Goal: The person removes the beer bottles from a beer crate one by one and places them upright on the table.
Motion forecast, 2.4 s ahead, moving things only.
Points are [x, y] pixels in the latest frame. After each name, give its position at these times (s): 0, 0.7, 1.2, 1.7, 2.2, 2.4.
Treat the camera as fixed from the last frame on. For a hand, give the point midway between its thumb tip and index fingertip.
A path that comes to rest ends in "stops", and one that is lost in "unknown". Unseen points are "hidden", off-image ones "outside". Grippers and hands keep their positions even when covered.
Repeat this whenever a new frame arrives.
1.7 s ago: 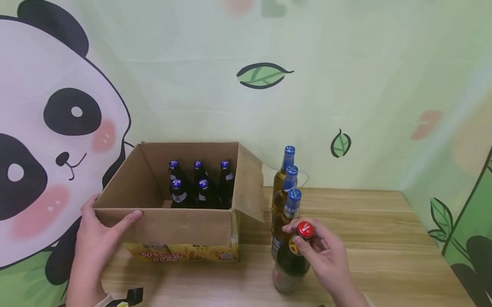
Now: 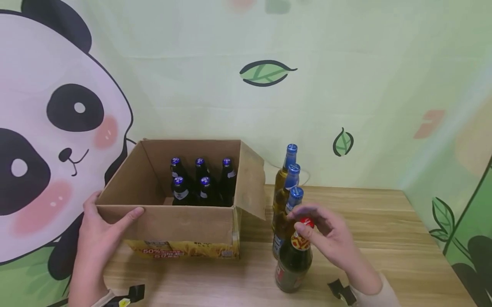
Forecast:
dark beer bottle with blue cap: [208, 195] [208, 195] [208, 195] [205, 196] [204, 188] [206, 180]
right hand: [289, 215] [209, 170] [205, 185] [204, 189] [202, 175] [206, 162]

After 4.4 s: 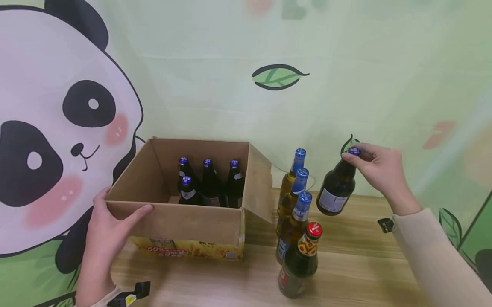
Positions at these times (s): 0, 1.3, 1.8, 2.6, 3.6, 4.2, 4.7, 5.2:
dark beer bottle with blue cap: [337, 185] [316, 199] [316, 199] [317, 180] stops
right hand: [335, 152] [309, 173] [309, 172] [311, 156] [197, 157] [185, 179] [188, 188] [188, 195]

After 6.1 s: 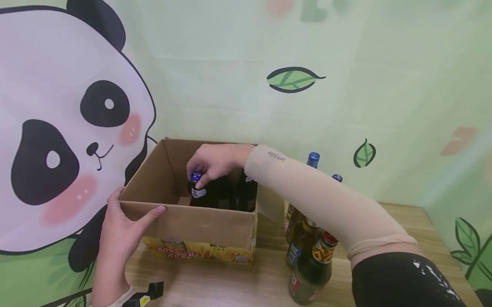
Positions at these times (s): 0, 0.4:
dark beer bottle with blue cap: [201, 193] [212, 174]
right hand: [196, 182] [211, 144]

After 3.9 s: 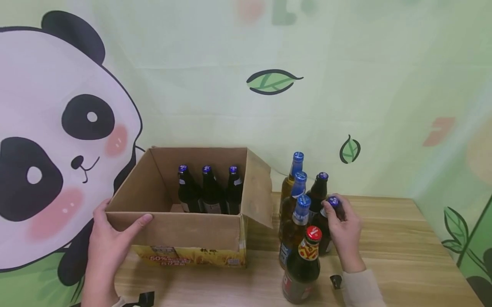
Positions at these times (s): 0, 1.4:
right hand: [317, 196] [224, 117]

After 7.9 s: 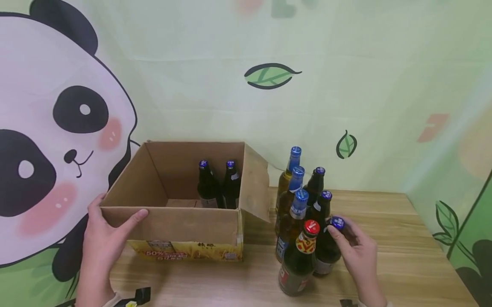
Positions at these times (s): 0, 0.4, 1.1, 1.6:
right hand: [321, 217] [323, 215] [314, 169] [224, 112]

